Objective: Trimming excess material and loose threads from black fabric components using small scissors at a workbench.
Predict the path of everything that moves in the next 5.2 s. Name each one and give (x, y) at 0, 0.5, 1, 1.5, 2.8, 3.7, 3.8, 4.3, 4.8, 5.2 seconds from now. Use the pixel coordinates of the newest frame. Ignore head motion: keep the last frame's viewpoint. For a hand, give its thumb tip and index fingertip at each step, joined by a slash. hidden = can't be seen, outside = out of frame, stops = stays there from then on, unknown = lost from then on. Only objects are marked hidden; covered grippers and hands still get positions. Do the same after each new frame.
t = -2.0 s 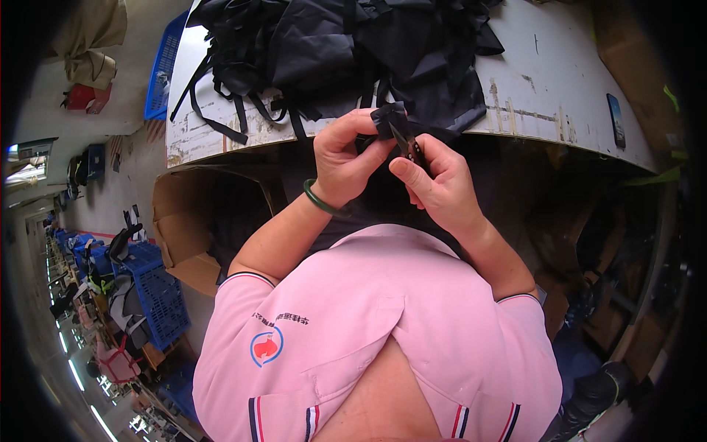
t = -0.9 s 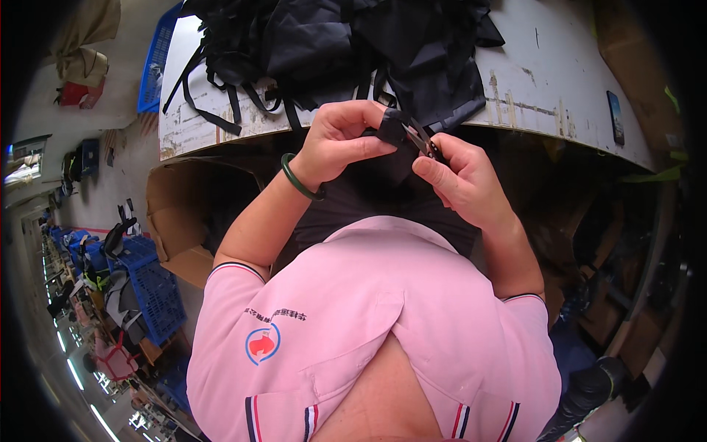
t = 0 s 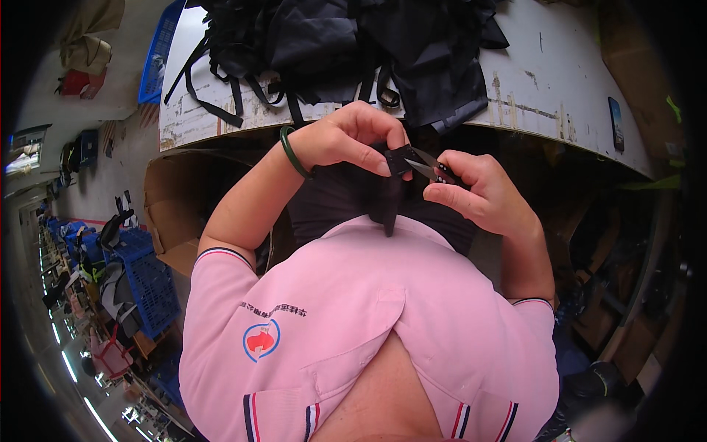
small black thread snips: (435, 171) (436, 185) (422, 191) (421, 192) (432, 153) (346, 32) (354, 55) (429, 212) (435, 193) (476, 118)
black fabric piece with strap: (388, 186) (378, 199) (372, 210) (371, 212) (407, 162) hidden hidden hidden hidden hidden
black fabric piece with strap: hidden hidden hidden hidden hidden (333, 8) (328, 18) (390, 121) (407, 95) (411, 83)
left hand: (387, 170)/(394, 162) (376, 185)/(391, 184) (381, 198)/(392, 197) (381, 206)/(389, 202) (408, 155)/(415, 142) (274, 154)/(271, 127) (296, 116)/(285, 71) (388, 48)/(387, 45) (405, 59)/(411, 45) (355, 97)/(400, 76)
right hand: (428, 192)/(447, 192) (432, 211)/(452, 198) (420, 217)/(443, 197) (421, 217)/(445, 197) (422, 173)/(446, 164) (334, 46)/(350, 46) (338, 67)/(351, 69) (416, 230)/(422, 228) (418, 202)/(424, 200) (421, 124)/(438, 111)

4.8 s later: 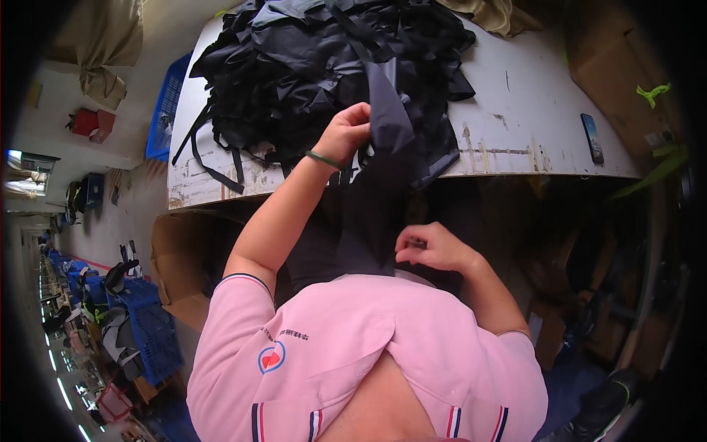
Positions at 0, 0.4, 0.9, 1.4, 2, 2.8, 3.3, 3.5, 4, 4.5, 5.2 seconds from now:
small black thread snips: (414, 244) (435, 176) (452, 159) (441, 170) (438, 188) (430, 169) (419, 172) (411, 174) (390, 193) (389, 193) (398, 200)
black fabric piece with strap: (382, 160) (377, 154) (373, 151) (375, 193) (375, 205) (385, 204) (373, 216) (373, 221) (360, 181) (369, 187) (372, 202)
left hand: (377, 128)/(383, 113) (330, 173)/(370, 148) (322, 163)/(326, 154) (387, 214)/(378, 157) (356, 206)/(355, 175) (393, 210)/(394, 186) (374, 204)/(374, 194) (372, 213)/(374, 206) (366, 185)/(362, 175) (372, 192)/(370, 183) (371, 201)/(373, 192)
right hand: (400, 254)/(405, 252) (387, 189)/(403, 174) (411, 165)/(428, 174) (392, 182)/(409, 186) (396, 202)/(405, 186) (398, 179)/(403, 174) (392, 182)/(390, 181) (391, 194)/(388, 196) (377, 213)/(388, 221) (369, 210)/(387, 212) (384, 213)/(396, 221)

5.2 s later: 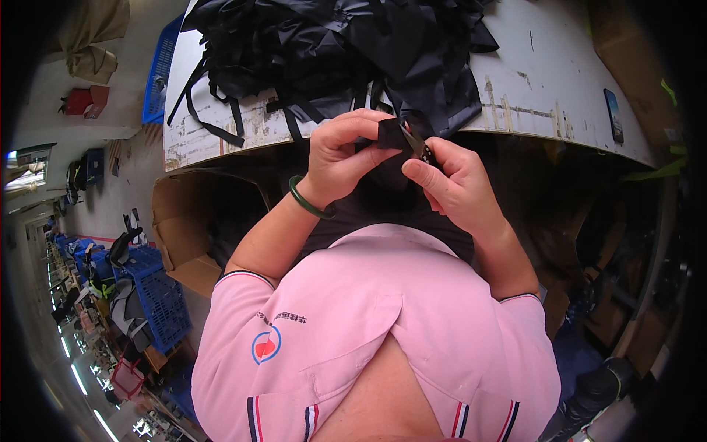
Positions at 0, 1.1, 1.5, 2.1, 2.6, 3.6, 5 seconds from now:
small black thread snips: (422, 150) (430, 170) (433, 183) (432, 192) (427, 197) (428, 166) (428, 119)
black fabric piece with strap: (391, 152) (395, 187) (383, 206) (373, 214) (368, 225) (390, 176) (295, 173)
left hand: (390, 150)/(392, 141) (392, 182)/(397, 170) (382, 190)/(396, 183) (375, 201)/(390, 197) (378, 212)/(389, 212) (400, 156)/(409, 144) (286, 171)/(286, 161)
right hand: (406, 165)/(418, 175) (415, 188)/(434, 187) (424, 205)/(446, 203) (425, 223)/(445, 208) (422, 224)/(448, 203) (413, 189)/(440, 174) (410, 126)/(426, 127)

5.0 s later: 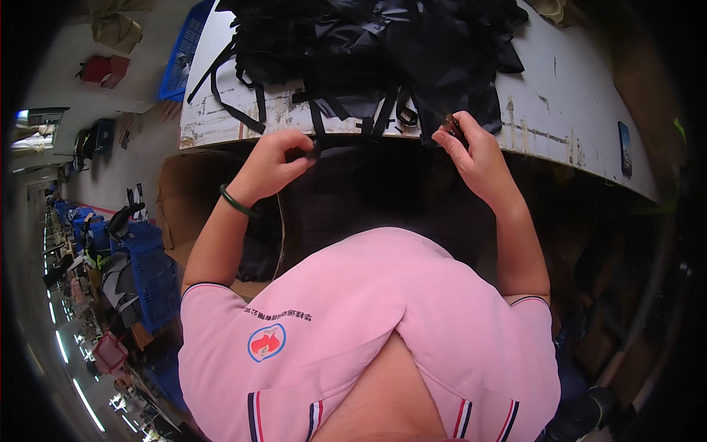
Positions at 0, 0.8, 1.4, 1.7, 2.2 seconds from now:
small black thread snips: (453, 128) (344, 108) (393, 58) (410, 71) (552, 103)
black fabric piece with strap: (315, 166) (277, 198) hidden hidden hidden
black fabric piece with strap: hidden hidden (385, 14) (392, 20) (471, 119)
left hand: (306, 163)/(308, 154) (268, 207)/(269, 197) (330, 47)/(338, 21) (337, 22)/(351, 12) (439, 140)/(425, 62)
right hand: (436, 133)/(450, 136) (328, 112)/(333, 105) (391, 61)/(401, 44) (413, 69)/(410, 62) (521, 86)/(515, 78)

